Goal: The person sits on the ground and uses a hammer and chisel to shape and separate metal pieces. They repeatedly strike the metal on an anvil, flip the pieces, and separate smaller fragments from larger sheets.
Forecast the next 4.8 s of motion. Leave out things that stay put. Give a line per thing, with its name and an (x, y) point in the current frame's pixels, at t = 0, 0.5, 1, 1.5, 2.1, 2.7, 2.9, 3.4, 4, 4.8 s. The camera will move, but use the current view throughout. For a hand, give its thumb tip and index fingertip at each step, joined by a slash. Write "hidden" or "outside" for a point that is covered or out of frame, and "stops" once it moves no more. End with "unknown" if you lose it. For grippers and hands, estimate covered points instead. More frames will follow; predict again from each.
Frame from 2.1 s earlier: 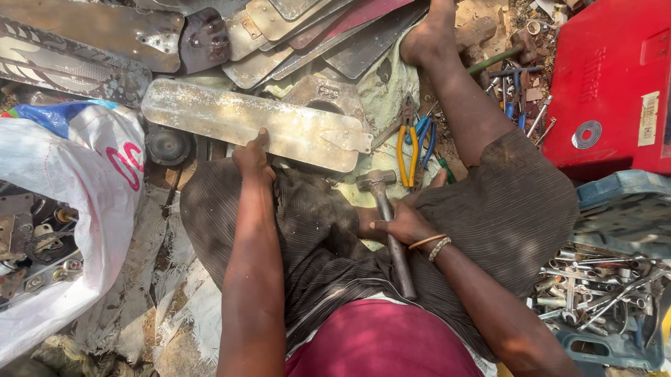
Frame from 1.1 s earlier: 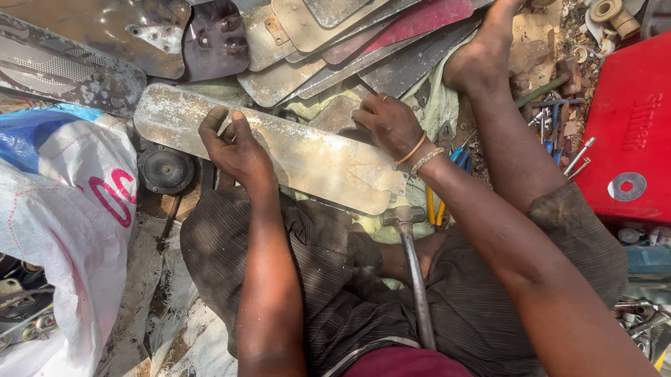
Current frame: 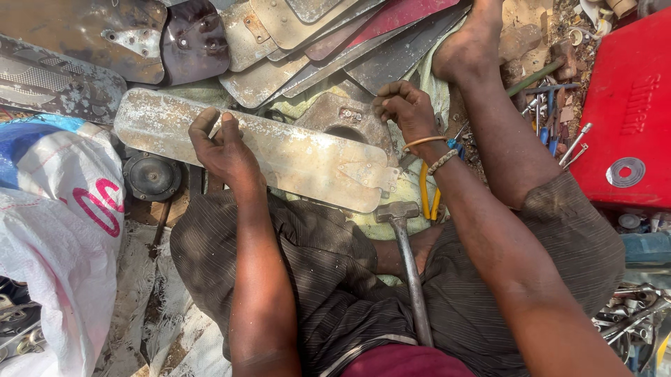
small thin metal pin: (216, 127) (215, 127) (218, 126) (220, 128) (220, 126) (219, 127) (221, 126) (218, 128) (219, 124) (230, 125)
small metal fragments: hidden hidden (348, 114) (346, 118) (346, 114) (366, 115) (375, 116) (395, 117) (388, 108) (408, 133)
left hand: (228, 114)/(213, 109) (229, 115)/(214, 109) (230, 117)/(217, 110) (230, 116)/(219, 110) (232, 116)/(221, 110) (232, 118)/(223, 111) (233, 118)/(223, 110) (231, 117)/(222, 111) (233, 114)/(224, 107) (244, 114)/(238, 110)
right hand: (373, 99)/(375, 92) (355, 114)/(360, 114) (361, 123)/(363, 114) (346, 117)/(350, 115) (350, 120)/(350, 114) (348, 123)/(348, 116) (348, 122)/(354, 117) (383, 102)/(377, 106) (365, 115)/(368, 111) (396, 112)/(388, 115)

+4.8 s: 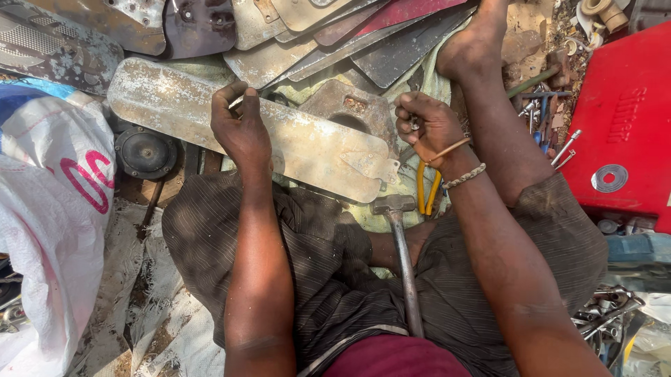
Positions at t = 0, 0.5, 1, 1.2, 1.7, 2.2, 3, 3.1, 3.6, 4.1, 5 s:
small metal fragments: (414, 124) (350, 101) (349, 100) (349, 100) (349, 100) (347, 98) (348, 100) (348, 101) (349, 102) (390, 107) hidden
right hand: (405, 101)/(396, 104) (372, 107)/(359, 104) (357, 107)/(358, 111) (357, 109)/(359, 109) (352, 104)/(356, 104) (356, 103)/(360, 101) (360, 107)/(352, 102) (354, 103)/(352, 99) (362, 104)/(358, 100) (372, 93)/(370, 91) (373, 99)/(362, 102)

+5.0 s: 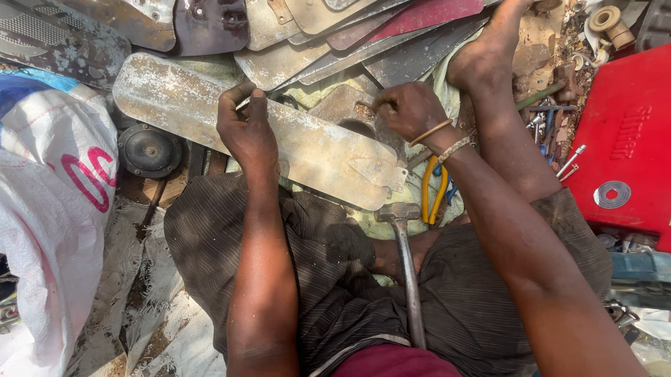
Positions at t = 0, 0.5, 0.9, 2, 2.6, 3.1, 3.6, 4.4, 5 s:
worn cream metal fan blade: (270, 135) (270, 135) (270, 135) (274, 130) (291, 95) (262, 84) stops
small thin metal pin: (243, 103) (242, 98) (243, 97) (241, 103) (239, 149) (244, 159) (273, 150) stops
small metal fragments: hidden hidden hidden hidden (454, 135) (439, 161) (426, 183) hidden hidden
left hand: (259, 89)/(252, 82) (259, 89)/(252, 84) (258, 91)/(252, 85) (254, 91)/(249, 87) (254, 140)/(245, 132) (258, 149)/(254, 144) (295, 146)/(281, 147) (284, 147)/(277, 141) (284, 144)/(281, 138)
right hand: (383, 103)/(371, 106) (381, 107)/(368, 102) (362, 107)/(362, 107) (402, 166)/(414, 176) (458, 101)/(446, 113) (404, 196)/(399, 206) (421, 196)/(420, 189) (421, 129)/(416, 129) (408, 137)/(411, 135)

